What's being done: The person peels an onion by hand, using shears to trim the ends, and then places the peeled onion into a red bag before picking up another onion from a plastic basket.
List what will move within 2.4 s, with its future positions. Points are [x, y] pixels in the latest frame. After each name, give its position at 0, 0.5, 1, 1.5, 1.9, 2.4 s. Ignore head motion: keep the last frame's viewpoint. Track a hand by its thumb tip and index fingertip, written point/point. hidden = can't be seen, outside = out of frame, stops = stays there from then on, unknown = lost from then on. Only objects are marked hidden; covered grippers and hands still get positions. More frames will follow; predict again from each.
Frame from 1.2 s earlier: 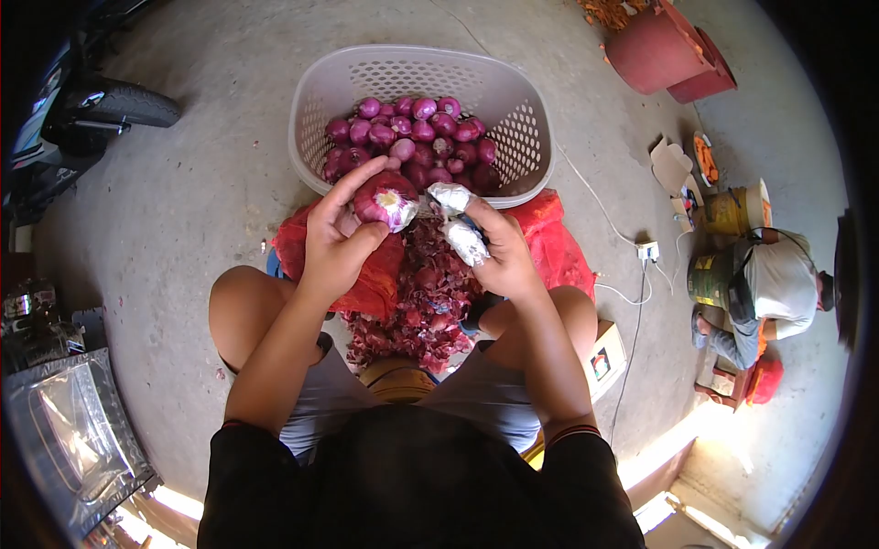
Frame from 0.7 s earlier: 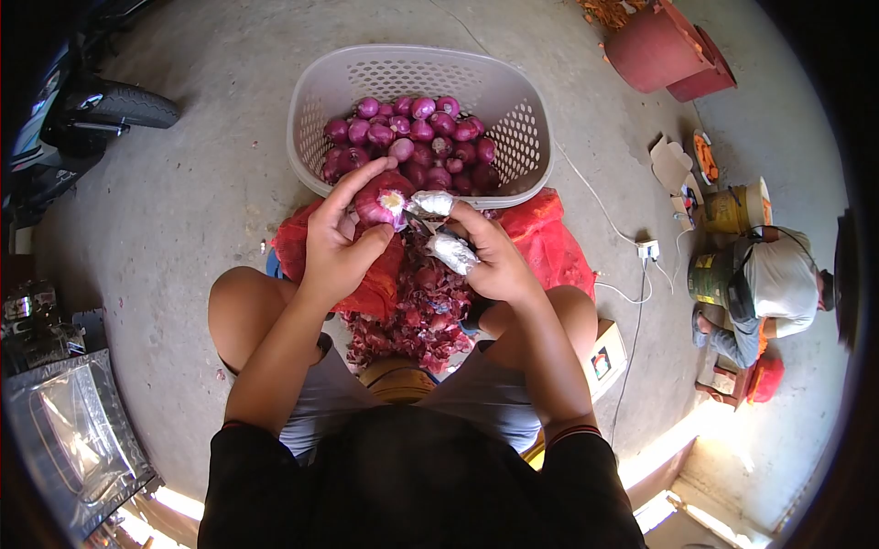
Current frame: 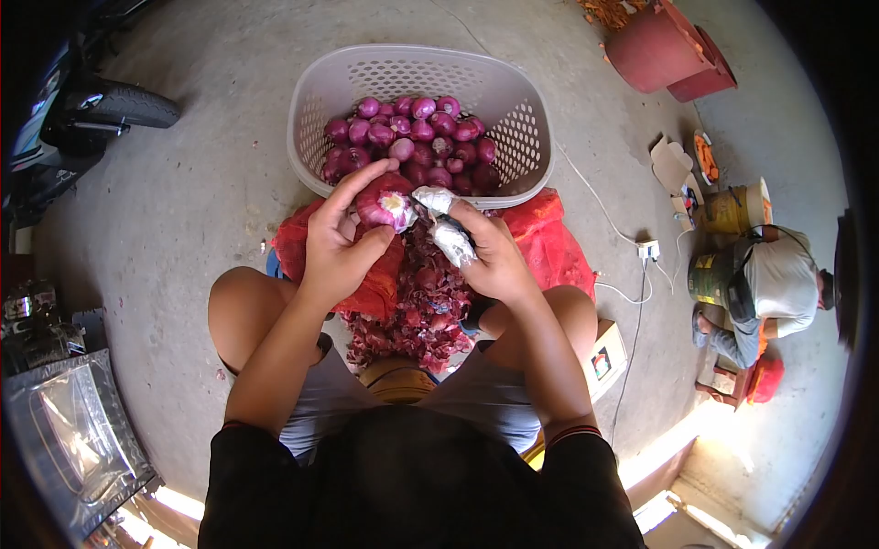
small metal cutting blade: [434, 222] [431, 226] [433, 220] [446, 199] [450, 195] [438, 215]
left hand: [389, 229]/[388, 162] [389, 230]/[386, 162] [389, 228]/[385, 163] [389, 234]/[384, 164] [371, 237]/[360, 166] [394, 234]/[365, 190]
right hand: [441, 245]/[436, 200] [442, 253]/[437, 202] [441, 245]/[434, 204] [453, 228]/[450, 183] [462, 222]/[461, 181] [440, 239]/[441, 183]

